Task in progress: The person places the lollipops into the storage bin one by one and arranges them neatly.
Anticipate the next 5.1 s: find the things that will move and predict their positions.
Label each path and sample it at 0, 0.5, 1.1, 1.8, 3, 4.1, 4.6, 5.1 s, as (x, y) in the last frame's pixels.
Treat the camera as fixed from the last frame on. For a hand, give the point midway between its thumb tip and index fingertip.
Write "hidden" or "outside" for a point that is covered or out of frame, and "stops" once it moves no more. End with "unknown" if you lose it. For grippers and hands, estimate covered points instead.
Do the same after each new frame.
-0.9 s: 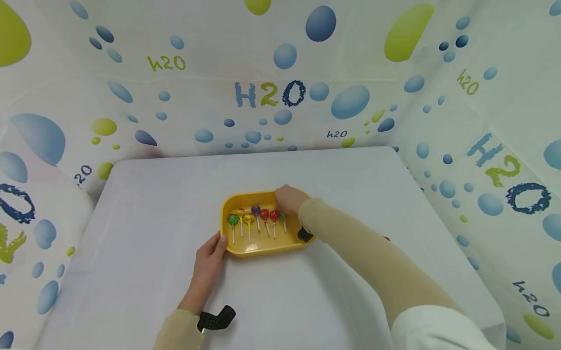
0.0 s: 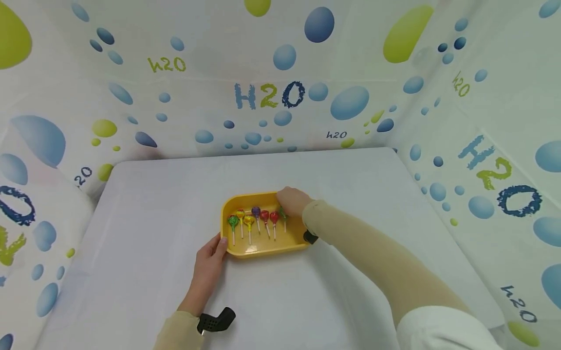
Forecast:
red lollipop: hidden hidden hidden hidden hidden (386, 243) (383, 235) (327, 200)
right hand: (277, 208) (279, 209) (277, 206) (279, 211) (282, 209) (378, 237) (374, 228) (318, 196)

